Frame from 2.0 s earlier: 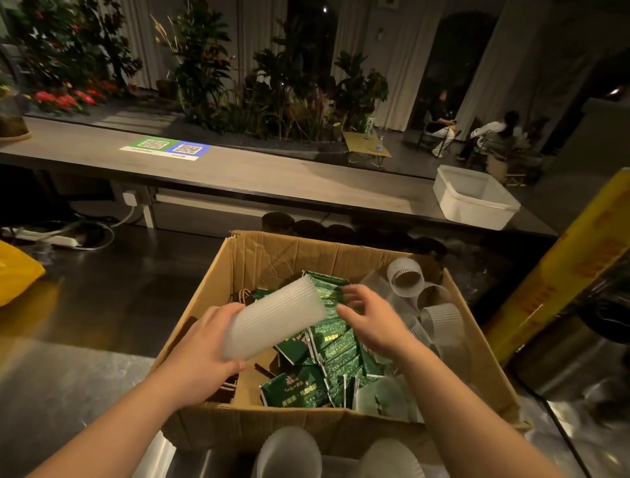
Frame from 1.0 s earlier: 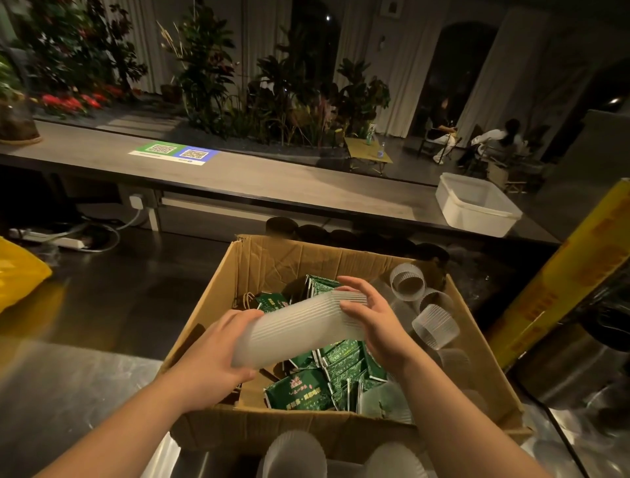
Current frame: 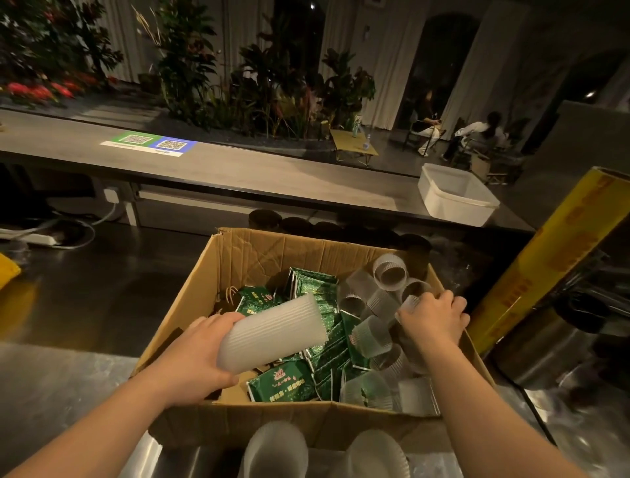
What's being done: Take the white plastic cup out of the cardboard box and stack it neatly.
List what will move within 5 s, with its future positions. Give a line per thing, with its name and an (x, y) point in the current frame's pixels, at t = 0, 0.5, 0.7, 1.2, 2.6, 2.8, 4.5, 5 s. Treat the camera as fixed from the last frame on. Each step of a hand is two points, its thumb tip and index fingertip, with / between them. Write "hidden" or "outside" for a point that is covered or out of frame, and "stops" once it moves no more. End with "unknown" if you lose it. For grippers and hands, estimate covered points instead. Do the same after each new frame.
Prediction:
tall stack of white ribbed plastic cups: (273, 333) (273, 322) (278, 318) (305, 325) outside outside outside outside
white ribbed plastic cup: (411, 309) (332, 291) (322, 296) hidden hidden hidden hidden hidden
left hand: (246, 379)/(252, 318) (247, 374)/(251, 311) (243, 374)/(251, 309) (279, 430)/(264, 333) outside outside outside outside/(316, 446)
right hand: (406, 302)/(423, 303) (330, 288)/(337, 253) (311, 295)/(310, 266) (310, 375)/(311, 267) outside outside outside/(270, 440) (326, 429)/(313, 410)

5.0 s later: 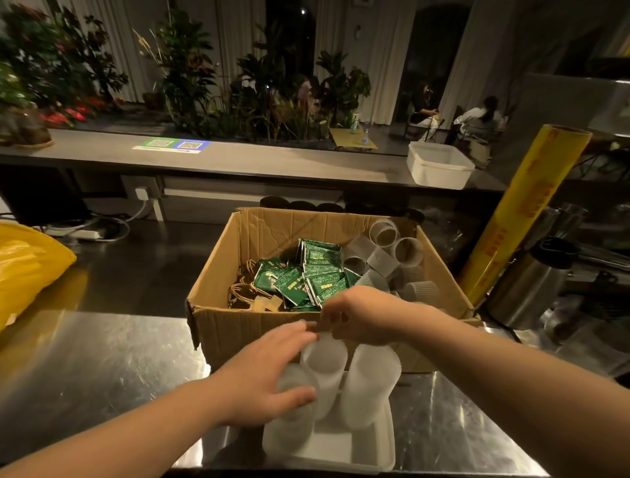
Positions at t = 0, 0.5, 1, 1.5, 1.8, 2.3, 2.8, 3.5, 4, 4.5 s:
tall stack of white ribbed plastic cups: (291, 414) (298, 423) (281, 406) (281, 406) hidden hidden hidden hidden hidden hidden
stack of white ribbed plastic cups: hidden hidden hidden (376, 318) (355, 281) (350, 284) (341, 272) stops
white ribbed plastic cup: (413, 314) (413, 314) (413, 314) (404, 301) (390, 257) hidden hidden hidden hidden hidden
white ribbed plastic cup: (372, 283) (372, 283) (372, 283) (372, 283) (372, 283) (371, 283) (371, 284) (350, 262) hidden hidden
white ribbed plastic cup: hidden hidden hidden hidden (394, 291) (394, 291) (394, 291) (394, 291) (385, 305) (353, 248)
left hand: (321, 394)/(325, 332) (338, 421)/(340, 364) (352, 279)/(353, 277) (363, 323)/(374, 304) (364, 299)/(360, 265) (359, 306)/(355, 258) (350, 289)/(339, 249) (344, 290)/(332, 249) (348, 289)/(337, 253) (340, 291)/(334, 251)
right hand: (333, 330)/(323, 320) (361, 276)/(358, 271) (395, 303)/(407, 291) (403, 306)/(410, 274) (392, 259)/(392, 245) (338, 260)/(338, 249) (373, 294)/(377, 284) (341, 268)/(348, 272) (382, 313)/(384, 299) (351, 267)/(351, 237)

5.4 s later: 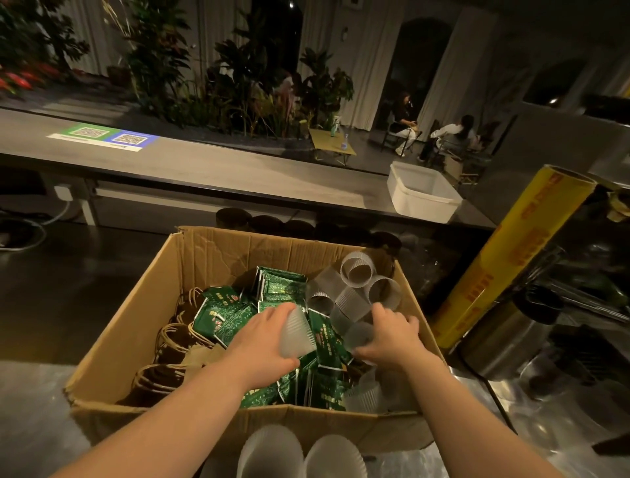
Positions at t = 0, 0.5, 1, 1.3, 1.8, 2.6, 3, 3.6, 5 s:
stack of white ribbed plastic cups: (296, 333) (305, 339) (303, 340) (301, 336) (302, 342) (301, 336) (302, 342) stops
white ribbed plastic cup: (360, 338) (322, 336) hidden hidden hidden hidden hidden hidden hidden
white ribbed plastic cup: (366, 396) (366, 396) (366, 396) (367, 397) (326, 323) hidden hidden hidden hidden
white ribbed plastic cup: hidden hidden hidden hidden hidden (382, 385) (348, 336) hidden hidden
left hand: (302, 355)/(298, 300) (295, 364)/(302, 306) (300, 368)/(301, 307) (302, 362)/(301, 307) (298, 367)/(303, 310) (300, 362)/(297, 309) (303, 369)/(303, 313) (294, 366)/(299, 313) (299, 367)/(299, 315)
right hand: (350, 348)/(363, 316) (307, 312)/(301, 297) (320, 290)/(308, 294) (356, 402)/(355, 386) (325, 302)/(329, 305) (398, 398)/(381, 368) (339, 326)/(335, 307) (323, 285)/(303, 295) (328, 298)/(314, 301)

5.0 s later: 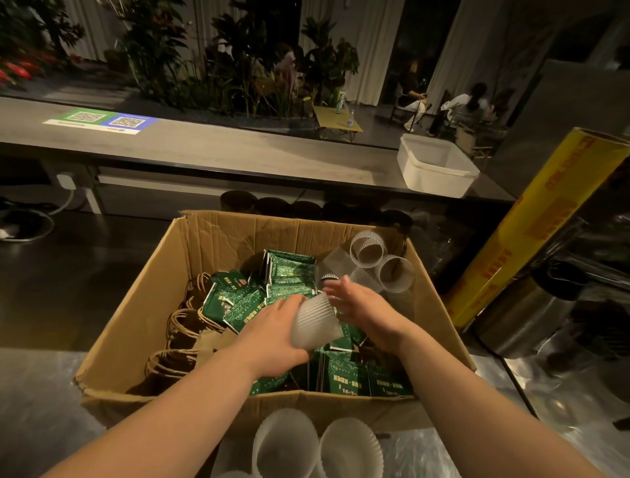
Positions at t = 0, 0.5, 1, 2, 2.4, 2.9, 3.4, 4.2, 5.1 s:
stack of white ribbed plastic cups: (316, 322) (314, 322) (312, 317) (309, 314) (310, 314) (306, 308) stops
white ribbed plastic cup: (367, 248) (367, 248) (354, 267) hidden hidden hidden hidden hidden hidden
white ribbed plastic cup: (396, 274) hidden hidden (401, 268) (387, 261) (331, 287) hidden hidden hidden
white ribbed plastic cup: hidden hidden hidden (364, 246) (364, 246) (364, 246) (362, 245) (349, 266) hidden
left hand: (310, 350)/(308, 297) (309, 349)/(309, 298) (311, 344)/(304, 292) (308, 339)/(295, 290) (307, 340)/(296, 290) (300, 338)/(291, 290) stops
right hand: (338, 280)/(323, 284) (368, 243)/(381, 226) (337, 274)/(357, 242) (362, 264)/(368, 255) (375, 266)/(381, 257) (347, 295)/(337, 281) (364, 237)/(366, 239) (347, 275)/(361, 263) (364, 277)/(364, 280)

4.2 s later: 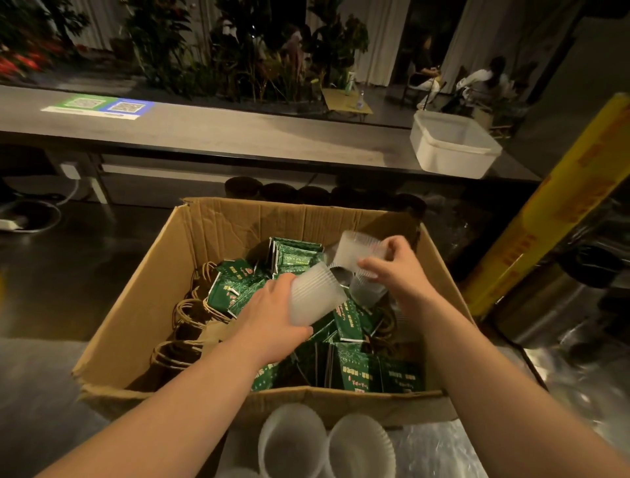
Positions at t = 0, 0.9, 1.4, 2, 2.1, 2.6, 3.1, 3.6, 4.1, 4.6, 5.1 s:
white ribbed plastic cup: (367, 289) (376, 268) (341, 285) hidden hidden hidden hidden hidden hidden hidden hidden
white ribbed plastic cup: (350, 250) (350, 250) (350, 250) (354, 255) (364, 251) (356, 267) hidden hidden hidden hidden hidden
white ribbed plastic cup: hidden (371, 296) (371, 296) (371, 296) (371, 296) (371, 296) (371, 296) (371, 296) (371, 296) (369, 282) (368, 271)
left hand: (312, 324)/(298, 278) (311, 327)/(296, 280) (311, 336)/(299, 284) (308, 331)/(295, 285) (308, 331)/(295, 284) (312, 328)/(300, 279) (297, 324)/(283, 279) stops
right hand: (357, 263)/(372, 250) (375, 265)/(375, 268) (331, 270)/(332, 279) (344, 271)/(359, 246) (347, 268)/(366, 245) (361, 255)/(352, 259) (349, 249)/(348, 241) (346, 251)/(350, 258) (352, 263)/(362, 265) (346, 262)/(336, 271) (371, 271)/(368, 269)

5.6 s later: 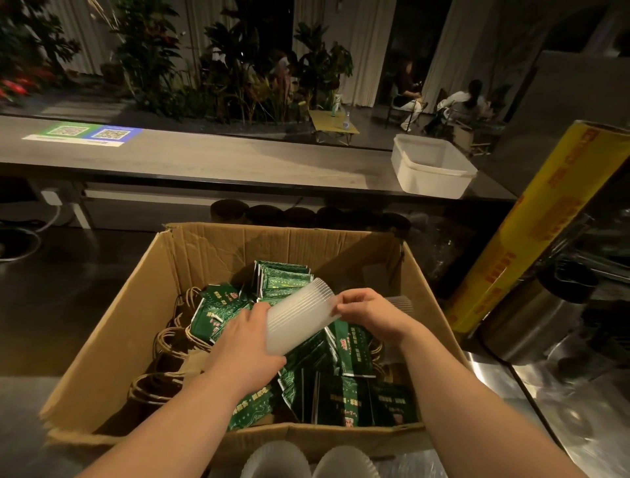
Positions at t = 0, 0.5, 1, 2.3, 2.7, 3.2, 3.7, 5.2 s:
stack of white ribbed plastic cups: (297, 317) (299, 310) (303, 319) (302, 310) (304, 312) (299, 308) (298, 305) (294, 305)
white ribbed plastic cup: (399, 306) (388, 309) (363, 292) hidden hidden hidden hidden hidden
white ribbed plastic cup: (391, 347) (391, 347) (391, 347) (391, 337) (357, 279) (323, 289) hidden hidden
white ribbed plastic cup: (375, 277) (375, 277) (375, 277) (375, 277) (375, 277) (375, 277) (366, 283) (348, 265)
left hand: (286, 353)/(270, 305) (285, 348)/(268, 306) (288, 354)/(275, 305) (289, 347)/(273, 302) (291, 348)/(275, 301) (287, 343)/(269, 298) (284, 340)/(266, 300) (281, 339)/(262, 297)
right hand: (334, 307)/(326, 315) (393, 310)/(382, 285) (356, 297)/(355, 269) (382, 347)/(371, 306) (359, 276)/(359, 258) (331, 273)/(326, 280) (376, 285)/(379, 278) (363, 264)/(362, 262)

